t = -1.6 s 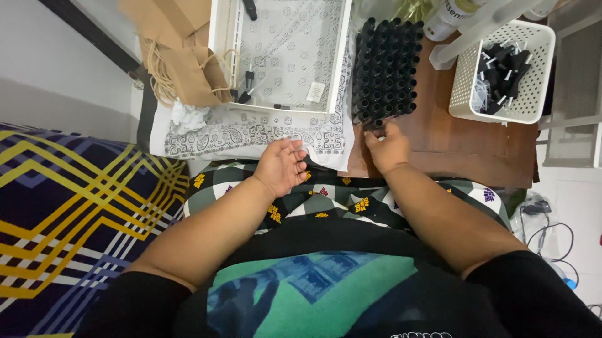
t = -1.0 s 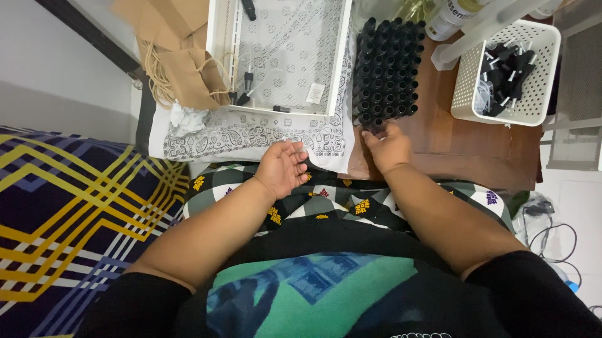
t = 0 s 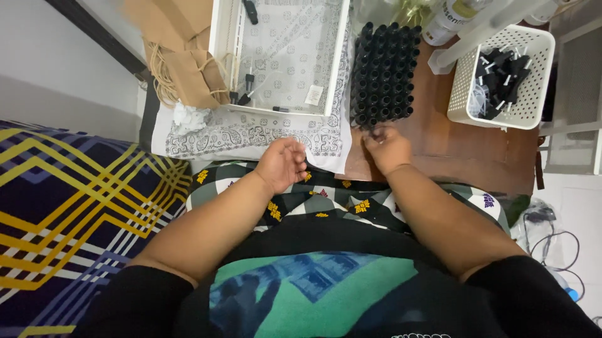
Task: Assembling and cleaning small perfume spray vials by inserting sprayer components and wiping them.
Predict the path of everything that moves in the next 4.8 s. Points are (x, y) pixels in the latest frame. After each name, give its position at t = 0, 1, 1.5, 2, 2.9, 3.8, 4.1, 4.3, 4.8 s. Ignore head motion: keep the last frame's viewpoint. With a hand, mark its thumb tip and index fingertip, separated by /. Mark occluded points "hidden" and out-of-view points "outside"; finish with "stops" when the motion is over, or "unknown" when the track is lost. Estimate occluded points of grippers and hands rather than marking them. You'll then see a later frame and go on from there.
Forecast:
black perfume vial with white lettering: (250, 11) (256, 2) (249, 1) (306, 35) (383, 223) (379, 233) (376, 231) (371, 233) (376, 238)
small white tissue wad: hidden hidden hidden hidden (392, 277) (375, 287) (372, 290) (398, 248) (385, 251)
left hand: (293, 140)/(302, 148) (268, 22)/outside (262, 25)/(255, 19) (301, 30)/(320, 44) (378, 223)/(383, 210) (363, 226)/(379, 227) (360, 219)/(379, 222) (360, 216)/(382, 237) (360, 212)/(373, 260)
right hand: (364, 137)/(373, 133) (407, 145)/(406, 137) (402, 145)/(403, 140) (404, 136)/(407, 137) (397, 282)/(399, 272) (385, 301)/(392, 295) (381, 299)/(380, 292) (409, 259)/(408, 252) (398, 258)/(401, 251)

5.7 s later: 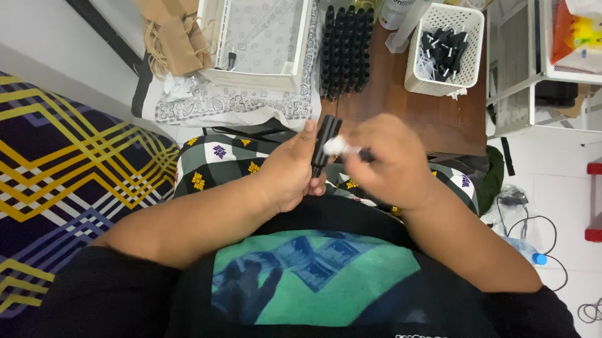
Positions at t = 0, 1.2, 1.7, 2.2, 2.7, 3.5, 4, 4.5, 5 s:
black perfume vial with white lettering: (325, 145) (327, 145) (323, 144) (319, 144) (315, 138) (299, 126) (313, 146) (325, 149) (327, 149)
small white tissue wad: (336, 146) (352, 137) (350, 132) (333, 131) (309, 154) (320, 140) (325, 151) (350, 137) (348, 128)
left hand: (311, 117)/(329, 146) (320, 133)/(323, 139) (310, 127)/(328, 128) (308, 135)/(322, 145) (299, 132)/(320, 139) (294, 120)/(301, 119) (307, 136)/(310, 126) (327, 158)/(323, 144) (330, 159)/(323, 137)
right hand: (347, 146)/(347, 142) (351, 137)/(352, 128) (345, 134)/(348, 124) (332, 137)/(336, 129) (311, 161)/(310, 154) (308, 155)/(317, 132) (321, 162)/(325, 152) (356, 132)/(354, 137) (358, 119)/(355, 129)

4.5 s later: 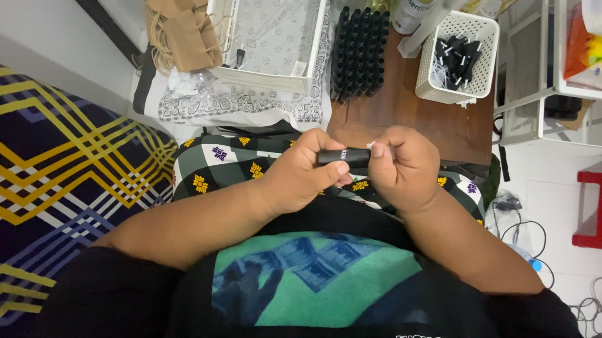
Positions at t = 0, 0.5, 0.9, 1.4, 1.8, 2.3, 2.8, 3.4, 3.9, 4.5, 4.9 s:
black perfume vial with white lettering: (344, 157) (347, 157) (347, 162) (342, 169) (345, 166) (348, 170) (336, 128) (359, 122) (367, 116) (360, 100) (357, 97)
small white tissue wad: (372, 146) (369, 136) (368, 146) (363, 151) (364, 148) (384, 152) (379, 146) (369, 140) (374, 128) (364, 116) (363, 113)
left hand: (345, 166)/(341, 151) (349, 167)/(342, 144) (350, 167)/(350, 158) (350, 181)/(344, 142) (350, 164)/(349, 156) (346, 168)/(339, 167) (335, 137)/(332, 118) (354, 146)/(335, 118) (265, 117)/(291, 126) (247, 107)/(273, 111) (247, 108)/(273, 112)
right hand: (379, 142)/(376, 146) (380, 128)/(377, 138) (377, 141)/(376, 148) (371, 146)/(370, 157) (372, 140)/(370, 150) (367, 141)/(371, 151) (359, 140)/(373, 146) (349, 137)/(351, 131) (357, 125)/(366, 117) (353, 114)/(362, 119) (351, 109)/(362, 114)

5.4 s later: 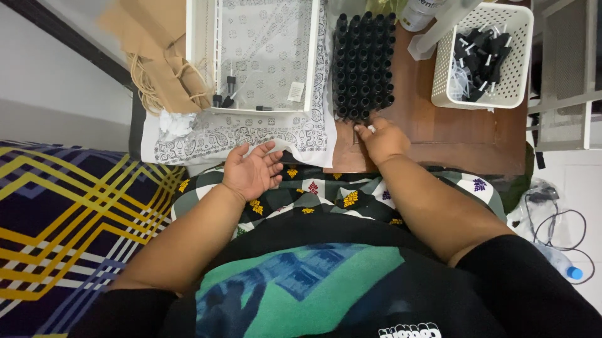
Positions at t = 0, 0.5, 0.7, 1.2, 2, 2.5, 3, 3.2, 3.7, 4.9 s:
small white tissue wad: (372, 129) (406, 130) (405, 132) (401, 133) (404, 185) (401, 253) (385, 278) (373, 273) hidden (391, 243)
black sprayer pump with dip tube: (231, 81) (231, 81) (241, 87) (274, 109) (376, 178) (366, 241) (362, 274) (303, 210) (345, 259) (346, 248)
small clear sprayer cap: (231, 89) (231, 89) (242, 96) (276, 119) (389, 196) (389, 260) (387, 264) (386, 265) (383, 269) (376, 250)
left hand: (245, 145)/(272, 145) (257, 131)/(262, 132) (258, 95)/(255, 89) (238, 88)/(228, 77) (367, 186)/(371, 156) (355, 203)/(359, 212) (367, 242)/(355, 259) (292, 181)/(304, 208) (373, 239)/(380, 224) (374, 232)/(377, 226)
right hand: (357, 127)/(369, 119) (395, 126)/(406, 132) (397, 129)/(405, 132) (394, 129)/(399, 133) (386, 187)/(372, 181) (368, 251)/(383, 233) (357, 278)/(383, 268) (374, 280)/(392, 267) (376, 255)/(378, 215) (384, 248)/(388, 236)

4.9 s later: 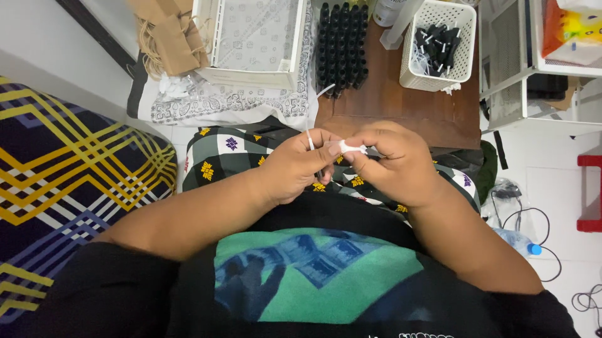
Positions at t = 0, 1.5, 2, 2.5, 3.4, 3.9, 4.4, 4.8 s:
small white tissue wad: (352, 147) (343, 147) (341, 152) (345, 148) (345, 149) (344, 150) (338, 146) (334, 145)
black sprayer pump with dip tube: (314, 153) (310, 147) (313, 153) (308, 150) (309, 154) (310, 154) (305, 147) (299, 146)
small clear sprayer cap: (339, 146) (337, 145) (335, 152) (339, 145) (337, 148) (335, 150) (330, 145) (325, 144)
left hand: (339, 144)/(343, 145) (335, 143)/(337, 148) (340, 155)/(344, 143) (336, 146)/(338, 138) (341, 162)/(339, 137) (339, 158)/(336, 138) (339, 160)/(327, 128) (329, 147)/(325, 130)
right hand: (346, 153)/(349, 141) (348, 149)/(340, 146) (350, 154)/(350, 154) (350, 152)/(352, 151) (351, 151)/(354, 152) (349, 152)/(351, 154) (342, 148)/(345, 148) (337, 144)/(340, 147)

